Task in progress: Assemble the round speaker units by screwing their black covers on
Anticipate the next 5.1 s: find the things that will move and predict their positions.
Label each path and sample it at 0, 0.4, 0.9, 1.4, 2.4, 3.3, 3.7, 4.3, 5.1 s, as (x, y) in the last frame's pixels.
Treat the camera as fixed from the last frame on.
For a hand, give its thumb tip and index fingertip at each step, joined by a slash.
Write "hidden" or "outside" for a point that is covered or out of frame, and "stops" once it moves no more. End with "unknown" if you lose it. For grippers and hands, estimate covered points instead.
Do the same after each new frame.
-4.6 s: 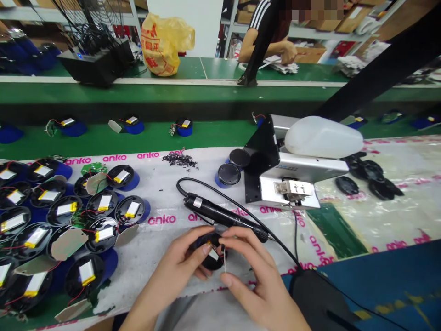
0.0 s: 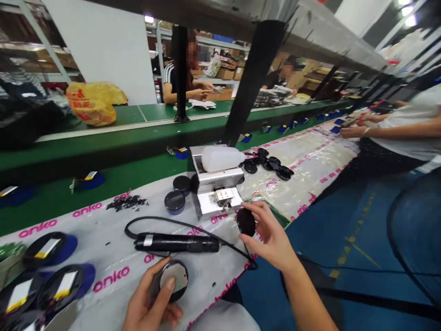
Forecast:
round blue and black speaker unit with wired circuit board: (171, 280) (169, 288) (169, 285) (169, 285) (158, 294) (167, 287) (183, 262) (195, 243) (193, 244)
round black speaker cover: (246, 222) (213, 279) (202, 284) (190, 278) (165, 290) (170, 285) (184, 262) (197, 243) (195, 243)
black corded electric screwdriver: (177, 243) (177, 243) (177, 243) (177, 243) (177, 243) (175, 243) (318, 203) (279, 150) (242, 160)
left hand: (178, 272)/(170, 260) (175, 276)/(168, 269) (172, 276)/(168, 269) (172, 275)/(169, 271) (154, 285)/(167, 265) (169, 275)/(169, 265) (185, 250)/(183, 244) (201, 235)/(200, 229) (201, 235)/(201, 229)
right hand: (241, 232)/(243, 206) (198, 282)/(214, 269) (201, 306)/(190, 284) (189, 301)/(182, 288) (170, 317)/(149, 273) (189, 252)/(181, 231) (320, 239)/(287, 202) (273, 173)/(244, 162) (265, 170)/(233, 164)

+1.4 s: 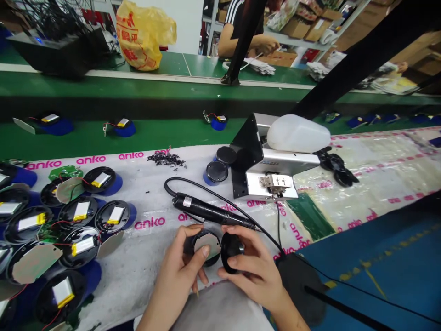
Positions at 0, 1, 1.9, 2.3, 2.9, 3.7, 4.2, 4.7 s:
round blue and black speaker unit with wired circuit board: (204, 248) (197, 254) (201, 249) (225, 235) (232, 219) stops
round black speaker cover: (232, 253) (204, 253) (204, 249) (227, 236) (234, 220) stops
black corded electric screwdriver: (214, 213) (214, 213) (210, 212) hidden outside (415, 138) outside (411, 184)
left hand: (210, 242)/(202, 235) (193, 244)/(203, 231) (209, 241)/(201, 229) (235, 226)/(221, 216) (244, 215)/(235, 207) (245, 215)/(238, 207) stops
right hand: (225, 270)/(229, 262) (205, 276)/(193, 234) (220, 224)/(217, 203) outside outside/(365, 145) outside/(344, 144) outside/(350, 138) unknown

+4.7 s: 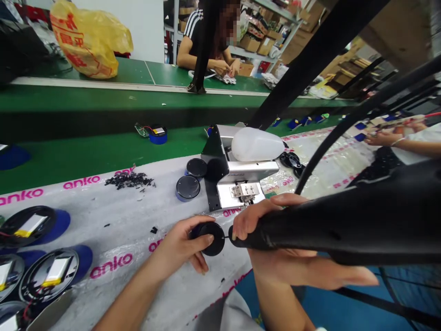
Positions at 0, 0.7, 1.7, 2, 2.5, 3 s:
round blue and black speaker unit with wired circuit board: (207, 238) (209, 238) (211, 242) (211, 241) (216, 244) (214, 245)
round black speaker cover: (209, 238) (212, 237) (216, 241) (216, 240) (220, 245) (221, 245)
black corded electric screwdriver: hidden (334, 271) (269, 218) (250, 225) hidden hidden
left hand: (218, 236)/(215, 222) (213, 236)/(215, 221) (221, 266)/(219, 223) (220, 265)/(220, 225) (214, 257)/(224, 218) (225, 271)/(224, 229)

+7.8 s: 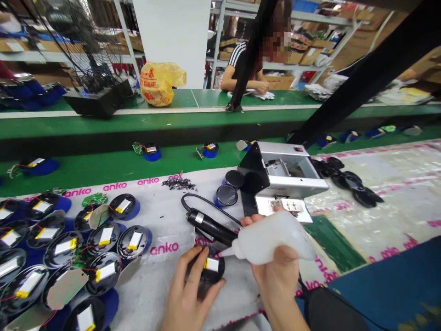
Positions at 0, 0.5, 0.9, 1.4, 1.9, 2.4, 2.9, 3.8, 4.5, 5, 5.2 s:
translucent white squeeze bottle: (271, 239) outside (288, 160) (295, 161) stops
round blue and black speaker unit with wired circuit board: (209, 267) (210, 266) (211, 265) (212, 263) (213, 270) (219, 270) (207, 269) (204, 271) (210, 268) stops
tiny black plastic piece: hidden hidden hidden hidden hidden (191, 195) (181, 253) (191, 256) (197, 258) hidden hidden

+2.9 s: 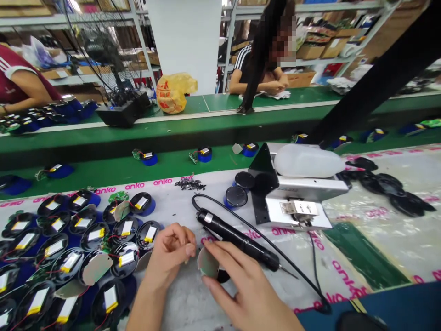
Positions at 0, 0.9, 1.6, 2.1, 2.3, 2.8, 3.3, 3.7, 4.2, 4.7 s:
tiny black plastic piece: (189, 246) (199, 250) (204, 253) hidden hidden hidden hidden hidden hidden hidden
left hand: (198, 245)/(187, 247) (199, 251)/(197, 247) (208, 255)/(208, 250) (211, 290)/(212, 246) (212, 283)/(215, 242) (218, 274)/(216, 241) (222, 251)/(220, 245) (221, 256)/(223, 248) (210, 258)/(216, 239) (214, 252)/(218, 240)
right hand: (213, 275)/(205, 245) (211, 282)/(199, 250) (215, 277)/(205, 252) (234, 282)/(221, 253) (234, 285)/(227, 255) (227, 282)/(222, 258) (228, 291)/(223, 264) (226, 276)/(215, 251) (220, 271)/(209, 258) (224, 270)/(210, 256)

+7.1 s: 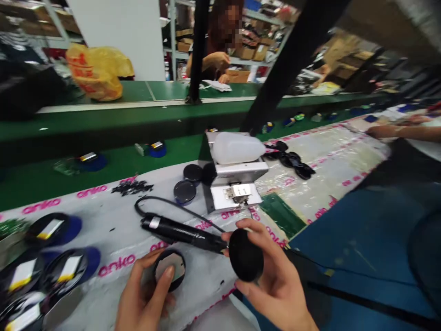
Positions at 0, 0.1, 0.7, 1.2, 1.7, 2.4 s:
round blue and black speaker unit with wired circuit board: (169, 270) (166, 274) (167, 272) (159, 278) (156, 281) (165, 275)
round black speaker cover: (245, 255) (219, 272) (189, 273) (163, 274) (161, 277) (168, 273)
left hand: (176, 263)/(164, 256) (175, 264)/(164, 259) (170, 264)/(166, 255) (149, 275)/(165, 250) (147, 285)/(161, 251) (167, 268)/(166, 252)
right hand: (240, 275)/(249, 238) (219, 292)/(227, 275) (193, 290)/(184, 276) (168, 296)/(147, 261) (169, 297)/(146, 265) (188, 245)/(187, 224)

